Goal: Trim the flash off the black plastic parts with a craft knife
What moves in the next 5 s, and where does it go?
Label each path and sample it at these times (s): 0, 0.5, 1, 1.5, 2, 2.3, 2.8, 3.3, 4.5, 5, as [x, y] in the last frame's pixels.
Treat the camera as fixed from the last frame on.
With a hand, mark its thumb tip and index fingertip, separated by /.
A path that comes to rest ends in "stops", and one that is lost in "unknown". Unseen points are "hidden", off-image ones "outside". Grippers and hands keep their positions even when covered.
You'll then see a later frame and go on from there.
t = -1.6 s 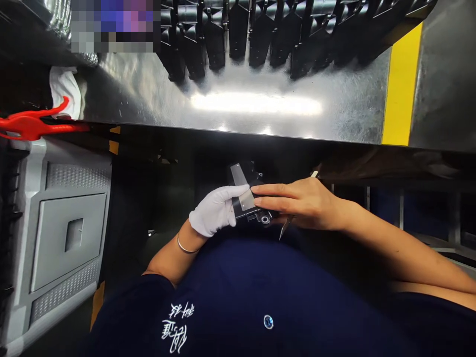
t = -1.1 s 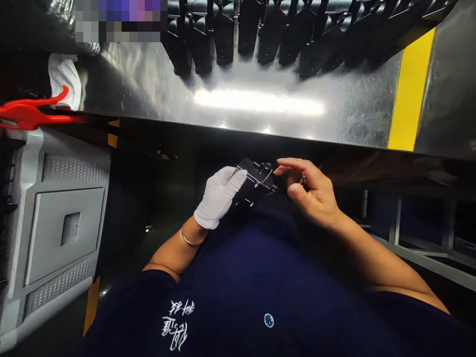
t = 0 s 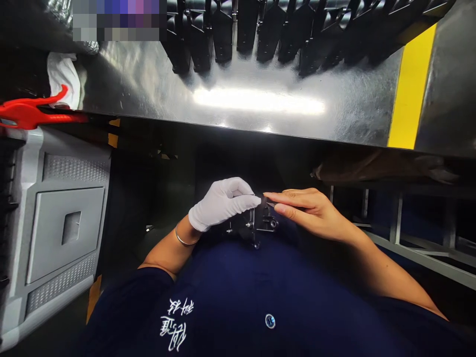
black plastic housing part: [254, 218] [255, 215] [255, 211] [255, 211] [258, 217] [255, 213] [253, 206] [253, 203] [249, 192] [248, 197]
craft knife: [274, 204] [282, 191] [269, 196] [273, 200] [278, 211] [274, 208] [277, 202] [278, 197] [283, 197] [302, 184]
left hand: [265, 200]/[250, 202] [261, 200]/[247, 199] [258, 195]/[245, 195] [260, 189]/[245, 191] [265, 197]/[249, 196] [261, 193]/[246, 194] [260, 180]/[246, 186] [263, 175]/[247, 185] [255, 157]/[241, 177] [249, 158]/[247, 179]
right hand: [276, 208]/[261, 196] [280, 189]/[271, 195] [272, 194]/[272, 208] [280, 199]/[274, 211] [283, 210]/[296, 228] [268, 227]/[284, 218] [268, 214]/[287, 212] [267, 210]/[281, 205] [287, 196]/[280, 206] [279, 177]/[273, 181]

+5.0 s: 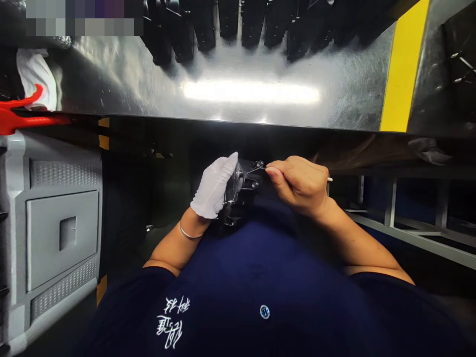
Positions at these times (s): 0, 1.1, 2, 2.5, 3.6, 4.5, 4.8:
black plastic housing part: [241, 190] [247, 190] [260, 155] outside outside stops
black plastic housing part: hidden hidden hidden hidden outside [239, 138] [240, 136]
craft knife: [294, 174] [272, 188] hidden hidden hidden [280, 208] [307, 164]
left hand: [239, 151]/[239, 172] [245, 160]/[235, 171] [236, 120]/[233, 127] [241, 161]/[238, 158] [295, 161]/[287, 162] [220, 137]/[259, 143] [221, 137]/[256, 142]
right hand: [270, 168]/[266, 173] [270, 191]/[288, 207] [257, 179]/[255, 165] outside [473, 131]/[465, 134] [267, 189]/[266, 193] [272, 163]/[282, 157]

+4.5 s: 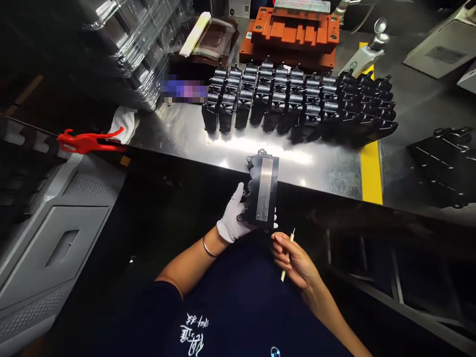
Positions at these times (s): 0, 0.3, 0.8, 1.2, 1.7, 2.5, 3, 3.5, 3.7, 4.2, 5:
black plastic housing part: [261, 190] [263, 189] [265, 190] [276, 202] [276, 202] [275, 199] stops
craft knife: [287, 255] [310, 219] [309, 158] [300, 173] [324, 186] [327, 184] [328, 187] [333, 197] [331, 197] [322, 205] [321, 213]
left hand: [241, 184]/[271, 194] [243, 184]/[270, 193] [251, 187]/[263, 194] [272, 206]/[264, 194] [270, 205]/[265, 193] stops
right hand: [277, 234]/[274, 238] [283, 213]/[289, 209] [302, 158]/[301, 163] [301, 173]/[297, 176] [296, 174]/[303, 186] [295, 171]/[305, 183] [299, 174]/[307, 187] [296, 191]/[310, 203] [296, 191]/[309, 203] [297, 194]/[305, 205] [297, 199]/[302, 212]

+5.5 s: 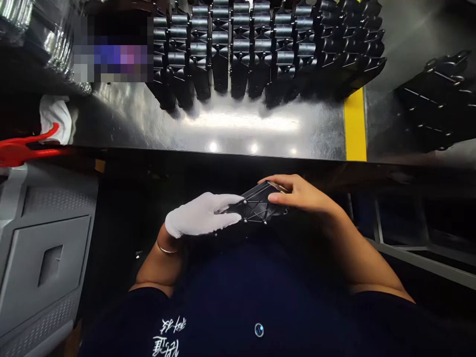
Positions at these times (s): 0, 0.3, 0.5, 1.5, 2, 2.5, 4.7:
black plastic housing part: [249, 206] [245, 193] [233, 189] hidden hidden [217, 183] [164, 190]
craft knife: [285, 188] [306, 179] [284, 186] [249, 195] [247, 198] [282, 198] [242, 183]
left hand: [240, 221]/[248, 207] [212, 182]/[213, 174] [235, 199]/[234, 201] unknown
right hand: [266, 197]/[259, 186] [281, 178]/[271, 177] [260, 184]/[258, 175] [245, 198]/[243, 195] [242, 204]/[240, 201] [252, 199]/[254, 177] [244, 190]/[239, 190]

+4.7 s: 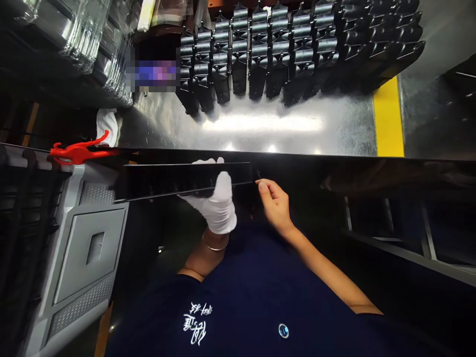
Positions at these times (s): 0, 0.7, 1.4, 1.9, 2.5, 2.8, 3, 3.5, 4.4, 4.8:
black plastic housing part: [190, 181] [190, 168] [230, 168] [246, 182] [245, 210] [241, 217] [243, 226] [252, 211] [253, 187] [256, 195]
craft knife: [260, 180] [267, 203] [276, 213] [279, 196] [316, 174] [315, 186] [331, 172] [297, 171] [302, 177] [318, 188]
left hand: [220, 166]/[207, 154] [224, 169]/[196, 153] [235, 167]/[231, 160] [258, 186]/[249, 165] [240, 211]/[259, 190] [237, 217]/[256, 195] [242, 226]/[261, 203] [254, 211]/[263, 188] [258, 197]/[241, 173] [255, 211]/[244, 182]
right hand: [261, 187]/[256, 188] [256, 201]/[252, 199] [272, 215]/[265, 213] [272, 197]/[265, 195] [301, 174]/[297, 173] [306, 189]/[298, 187] [302, 190]/[294, 188] [291, 166]/[284, 174] [281, 187]/[288, 180] [278, 202]/[302, 201]

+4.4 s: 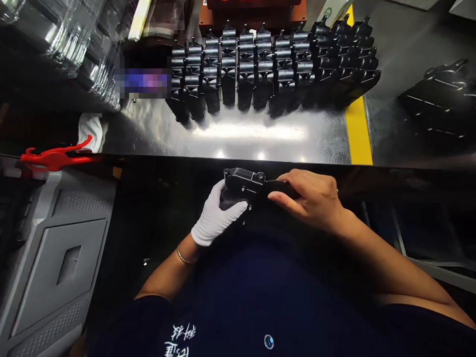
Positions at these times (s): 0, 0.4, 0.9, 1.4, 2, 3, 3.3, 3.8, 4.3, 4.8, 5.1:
black plastic housing part: [242, 193] [245, 201] [249, 206] [245, 204] [253, 220] [246, 217] [246, 218] [246, 216] [248, 215] [236, 178] [225, 193]
craft knife: [286, 183] [301, 194] [303, 198] [286, 199] [285, 203] [282, 207] [279, 207] [288, 202] [302, 199] [280, 183] [262, 190]
left hand: [247, 203]/[231, 179] [244, 217]/[233, 188] [249, 223]/[238, 191] [247, 216]/[237, 195] [246, 222]/[254, 217] [244, 217]/[250, 209] [245, 218]/[251, 212] [246, 213]/[252, 208] [249, 218]/[249, 203] [213, 192]/[206, 181] [227, 192]/[232, 187]
right hand: [268, 193]/[274, 186] [265, 207]/[288, 206] [268, 217]/[291, 214] [283, 199]/[285, 207] [279, 203]/[295, 215] [265, 231]/[275, 214] [266, 231]/[275, 213] [265, 223]/[279, 210] [288, 220]/[282, 211] [259, 181]/[258, 188] [249, 192]/[252, 190]

